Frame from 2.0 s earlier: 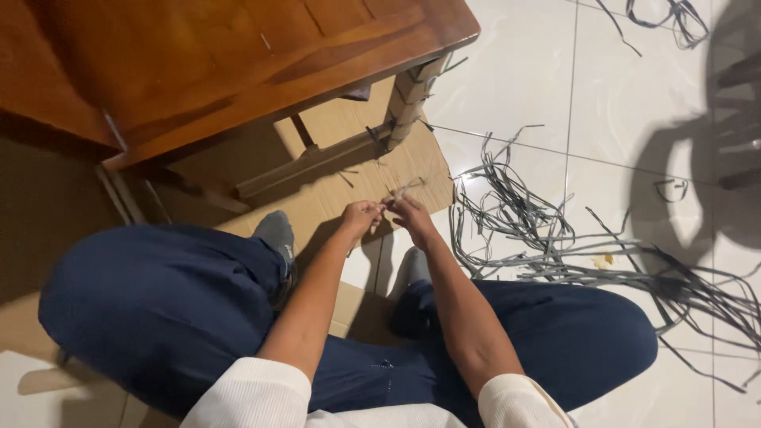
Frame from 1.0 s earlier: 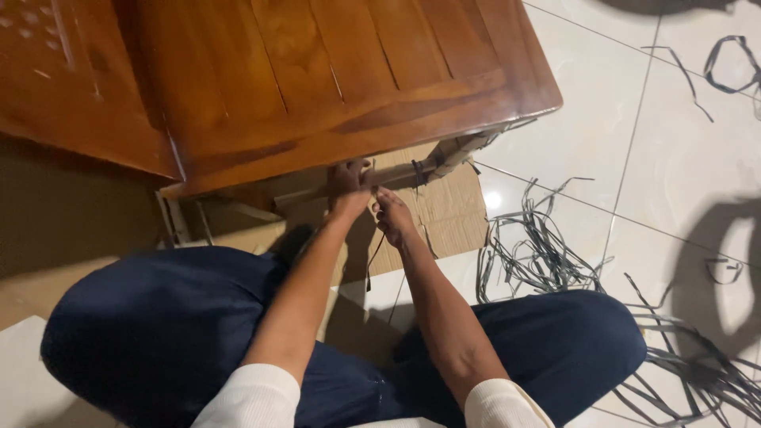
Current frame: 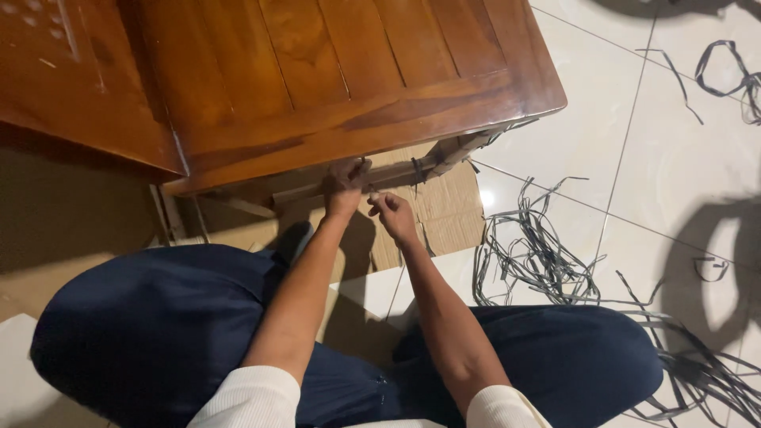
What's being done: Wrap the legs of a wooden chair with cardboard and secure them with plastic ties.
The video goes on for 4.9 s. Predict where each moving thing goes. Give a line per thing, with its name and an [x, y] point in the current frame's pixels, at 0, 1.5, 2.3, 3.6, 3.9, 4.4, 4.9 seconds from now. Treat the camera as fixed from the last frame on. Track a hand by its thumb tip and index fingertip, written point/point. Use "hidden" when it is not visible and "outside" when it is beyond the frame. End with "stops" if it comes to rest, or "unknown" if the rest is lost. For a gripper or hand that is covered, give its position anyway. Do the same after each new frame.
left hand: [368, 165]/[362, 168] [377, 169]/[375, 170] [374, 172]/[370, 179] [377, 186]/[377, 181] [374, 184]/[374, 179] [370, 175]/[371, 169] [372, 173]/[368, 172]
right hand: [376, 195]/[371, 203] [376, 194]/[377, 187] [375, 194]/[380, 206] [388, 187]/[394, 184] [387, 184]/[389, 181] [381, 185]/[380, 192] [382, 182]/[382, 190]

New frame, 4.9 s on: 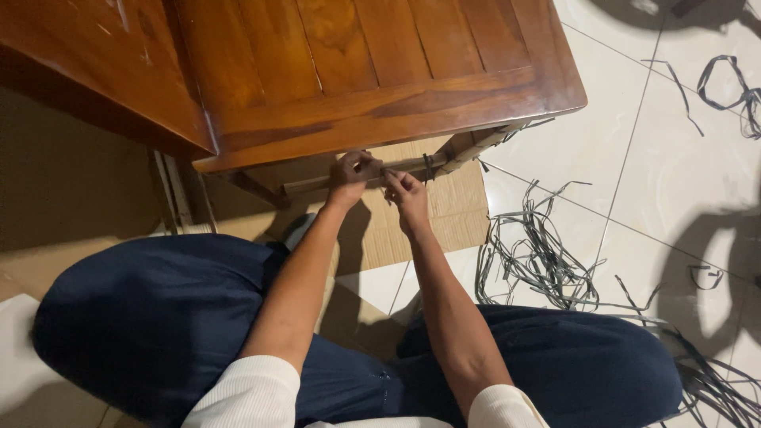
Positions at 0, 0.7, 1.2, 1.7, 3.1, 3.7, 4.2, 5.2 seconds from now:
right hand: [389, 175]/[389, 183] [388, 189]/[385, 188] [383, 178]/[379, 171] [388, 176]/[386, 172] [384, 177]/[381, 173] [384, 179]/[381, 174] [383, 181]/[382, 181] [388, 209]/[386, 213]

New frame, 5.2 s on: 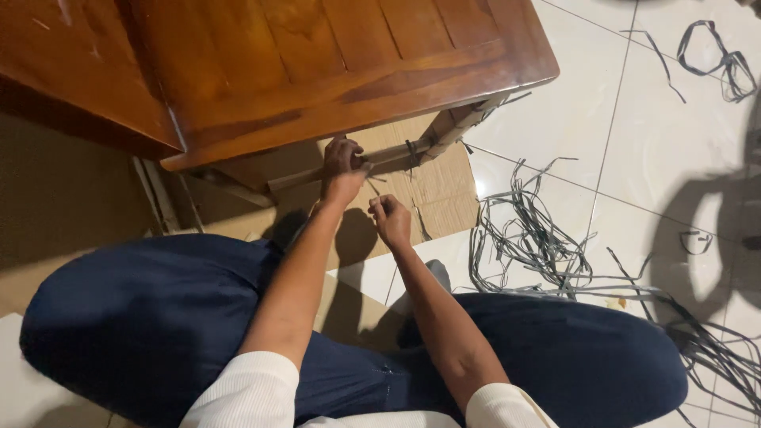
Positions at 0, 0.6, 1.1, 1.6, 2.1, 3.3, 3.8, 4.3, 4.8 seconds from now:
dark plastic tie: hidden hidden [480, 223] [485, 214] [495, 219] [405, 198] [388, 201] [345, 198] [328, 194]
left hand: [369, 163]/[359, 153] [401, 205]/[397, 180] [414, 235]/[416, 232] [414, 236]/[415, 233] [413, 232]/[413, 229] [405, 200]/[404, 207] [374, 181]/[370, 189] [314, 149]/[311, 149] [318, 151]/[312, 153]
right hand: [375, 198]/[373, 202] [422, 215]/[424, 216] [477, 238]/[485, 233] [480, 232]/[485, 223] [506, 226]/[512, 220] [421, 198]/[422, 187] [401, 211]/[400, 217] [372, 208]/[371, 214] [333, 184]/[333, 182]

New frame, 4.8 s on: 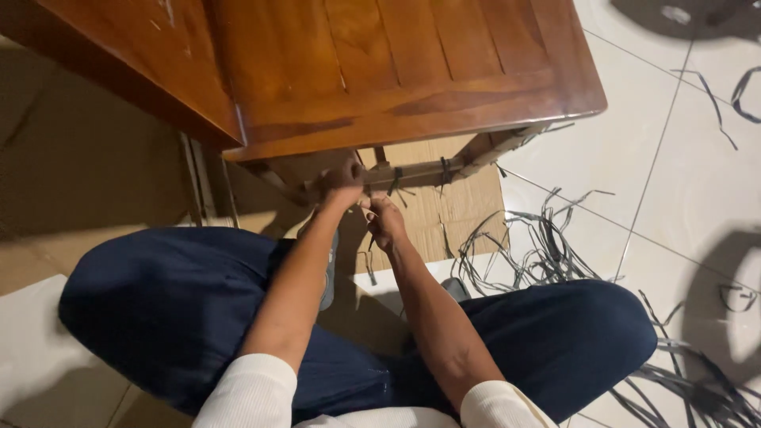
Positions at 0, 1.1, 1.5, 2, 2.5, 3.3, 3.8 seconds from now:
dark plastic tie: [366, 208] [362, 189] [366, 175] [366, 172] [364, 190] stops
right hand: [372, 200]/[373, 198] [367, 193]/[369, 198] [374, 153]/[372, 159] [383, 155]/[372, 163] [368, 200]/[369, 192] [368, 196]/[362, 199] [366, 209]/[370, 210]

